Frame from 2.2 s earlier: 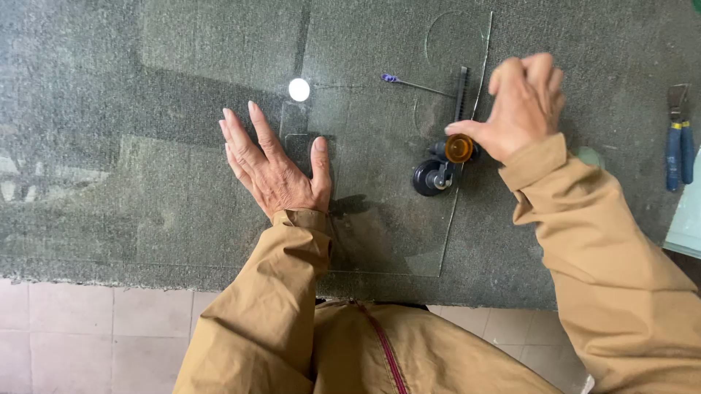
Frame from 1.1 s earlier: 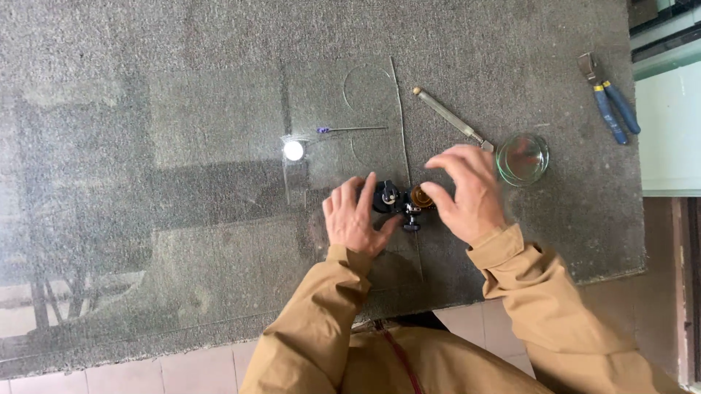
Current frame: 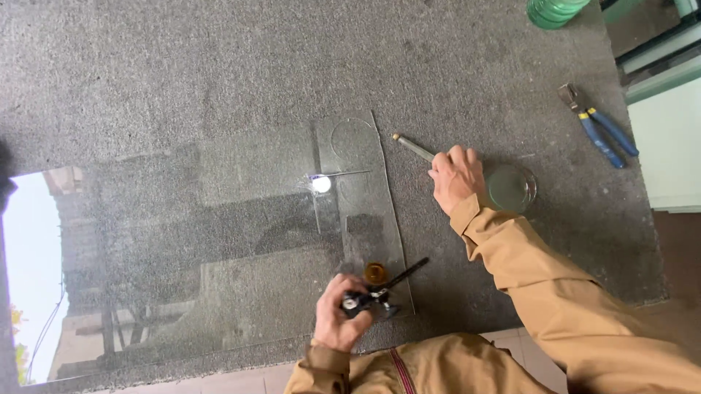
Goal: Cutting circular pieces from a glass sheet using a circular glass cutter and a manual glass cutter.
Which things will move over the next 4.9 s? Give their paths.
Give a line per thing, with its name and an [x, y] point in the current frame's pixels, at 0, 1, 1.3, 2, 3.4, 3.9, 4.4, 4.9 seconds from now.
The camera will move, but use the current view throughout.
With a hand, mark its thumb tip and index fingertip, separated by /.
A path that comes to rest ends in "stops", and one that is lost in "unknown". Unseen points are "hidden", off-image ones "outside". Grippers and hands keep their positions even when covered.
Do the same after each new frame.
black circular glass cutter with amber knob: [375, 294] [296, 261] [298, 260] [393, 307] [400, 287] stops
pen-style glass cutter with brass end: [425, 153] [414, 239] [416, 237] [453, 214] stops
left hand: [365, 313]/[366, 296] [300, 280]/[290, 269] [303, 276]/[291, 265] [381, 324]/[382, 307] [395, 297]/[373, 266] [371, 278]/[370, 268] [379, 290]/[377, 264] [385, 296]/[378, 263]
right hand: [433, 173]/[439, 171] [430, 255]/[430, 249] [427, 253]/[431, 247] [439, 272]/[436, 280] [455, 278]/[455, 279] [456, 274]/[456, 276] [460, 270]/[458, 271] [463, 271]/[459, 272]

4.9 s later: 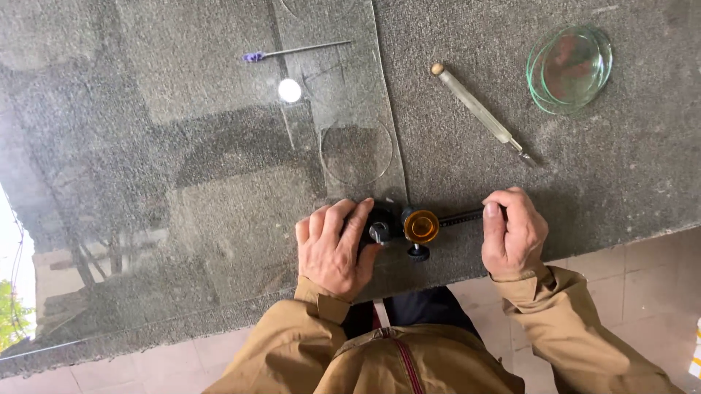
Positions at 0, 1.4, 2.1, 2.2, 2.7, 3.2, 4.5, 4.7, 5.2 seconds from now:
black circular glass cutter with amber knob: [407, 225] [409, 227] [389, 228] [389, 228] [403, 241] [400, 229] [416, 224] stops
thin swab with purple tip: [298, 49] [298, 49] [298, 49] [298, 49] [298, 49] [298, 49] [450, 197] [445, 187] [400, 174]
left hand: [381, 243]/[370, 199] [386, 249]/[369, 203] [386, 248]/[371, 202] [388, 248]/[370, 203] [392, 249]/[375, 211] [387, 243]/[371, 204] [232, 203]/[151, 205] stops
right hand: [496, 203]/[486, 203] [479, 223]/[485, 215] [358, 242]/[387, 239] [360, 237]/[391, 240] [367, 218]/[395, 219] [361, 201]/[402, 209] [483, 183]/[477, 192] [477, 176]/[473, 182] [429, 157]/[426, 170]

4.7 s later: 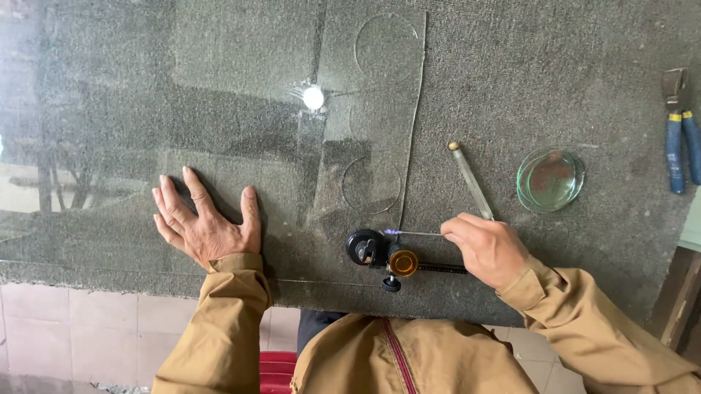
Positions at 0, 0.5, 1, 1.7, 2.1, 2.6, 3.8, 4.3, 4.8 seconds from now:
black circular glass cutter with amber knob: [390, 255] [390, 255] [390, 255] [390, 255] [390, 255] [390, 255] [387, 260] [381, 268] [378, 267]
thin swab with purple tip: [421, 233] [389, 212] [428, 242] [348, 240] [369, 294] [377, 302] [396, 139] stops
right hand: [447, 233]/[442, 236] [415, 207]/[410, 215] [452, 245]/[451, 245] [338, 271]/[339, 268] [365, 329]/[363, 329] [377, 338]/[372, 341] [443, 254]/[448, 247] [450, 267]/[455, 269] [441, 266]/[448, 269]

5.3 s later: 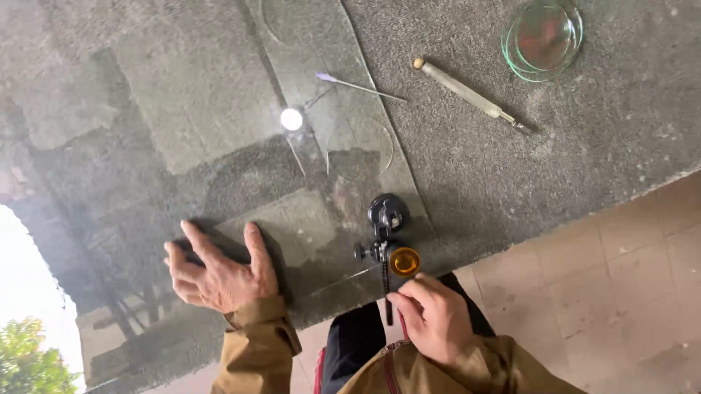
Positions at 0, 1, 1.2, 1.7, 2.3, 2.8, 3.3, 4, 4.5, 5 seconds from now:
black circular glass cutter with amber knob: [388, 243] [369, 288] [351, 266] [402, 194] [424, 207] [418, 215] [403, 222] [366, 227] [341, 230] [199, 233]
pen-style glass cutter with brass end: [471, 95] [471, 95] [471, 95] [471, 95] [471, 95] [471, 95] [471, 95] [471, 95] [464, 92] [435, 216]
left hand: [251, 225]/[183, 222] [204, 246]/[136, 240] [200, 247]/[131, 241] [201, 247]/[130, 241] [209, 243]/[134, 238] [210, 246]/[136, 241] [390, 254]/[357, 202] [401, 223]/[383, 205] [342, 253]/[330, 241] [213, 248]/[190, 253]
right hand: [395, 291]/[409, 303] [393, 276]/[314, 250] [365, 268]/[301, 215] [413, 164]/[448, 107] [440, 205]/[500, 182] [450, 218]/[503, 192] [378, 220]/[382, 205] [388, 225]/[395, 214] [479, 115]/[497, 103] [453, 234]/[459, 222]

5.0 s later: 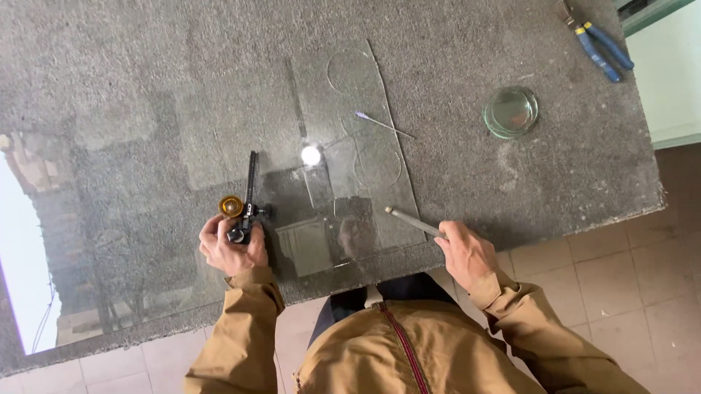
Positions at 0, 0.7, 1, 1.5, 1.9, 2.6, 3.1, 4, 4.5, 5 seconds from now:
pen-style glass cutter with brass end: [424, 227] [458, 201] [463, 178] [464, 174] [478, 160] [392, 54] [359, 47] [340, 49] [337, 50] [339, 59]
thin swab with purple tip: [386, 125] [386, 125] [386, 125] [374, 122] [295, 115] [288, 123] stops
left hand: [256, 226]/[240, 225] [250, 224]/[195, 221] [331, 183]/[320, 169] [351, 131]/[351, 125] [280, 118]/[264, 112] [156, 168]/[110, 171] stops
right hand: [436, 241]/[442, 233] [466, 225]/[474, 219] [474, 197]/[479, 193] [473, 188]/[477, 184] [474, 176]/[478, 183] [365, 46]/[371, 61] [332, 45]/[333, 44] [314, 41]/[323, 48] [313, 43]/[321, 51] [316, 53]/[326, 61]

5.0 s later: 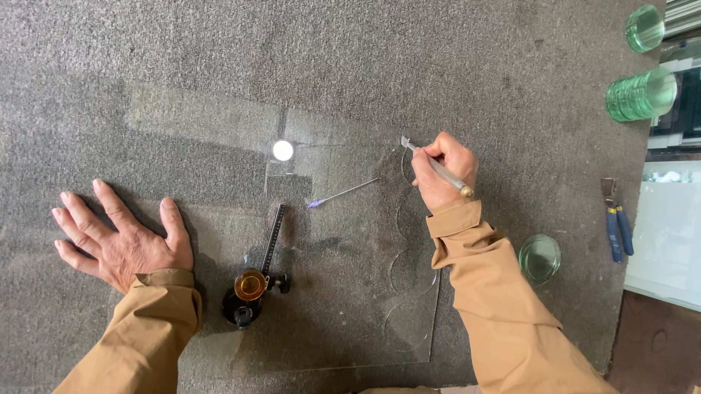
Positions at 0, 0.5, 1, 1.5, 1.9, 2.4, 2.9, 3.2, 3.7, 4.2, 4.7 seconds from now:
pen-style glass cutter with brass end: [438, 167] [437, 187] [434, 205] [432, 226] [430, 245] [427, 273] [427, 301] [425, 315] [422, 338] [419, 373] outside
left hand: [169, 201]/[97, 183] [168, 202]/[95, 184] [169, 203]/[95, 186] [166, 204]/[96, 186] [167, 203]/[96, 187] [168, 204]/[96, 189] [170, 205]/[100, 191] [170, 205]/[101, 194] [170, 206]/[102, 196] [166, 206]/[105, 198] [121, 242]/[64, 250]
right hand: [419, 151]/[429, 167] [418, 167]/[428, 184] [415, 186]/[426, 202] [413, 206]/[423, 222] [412, 224]/[420, 240] [410, 250]/[416, 267] [409, 277]/[416, 295] [408, 291]/[414, 309] [405, 313]/[411, 331] [403, 347]/[410, 366] outside

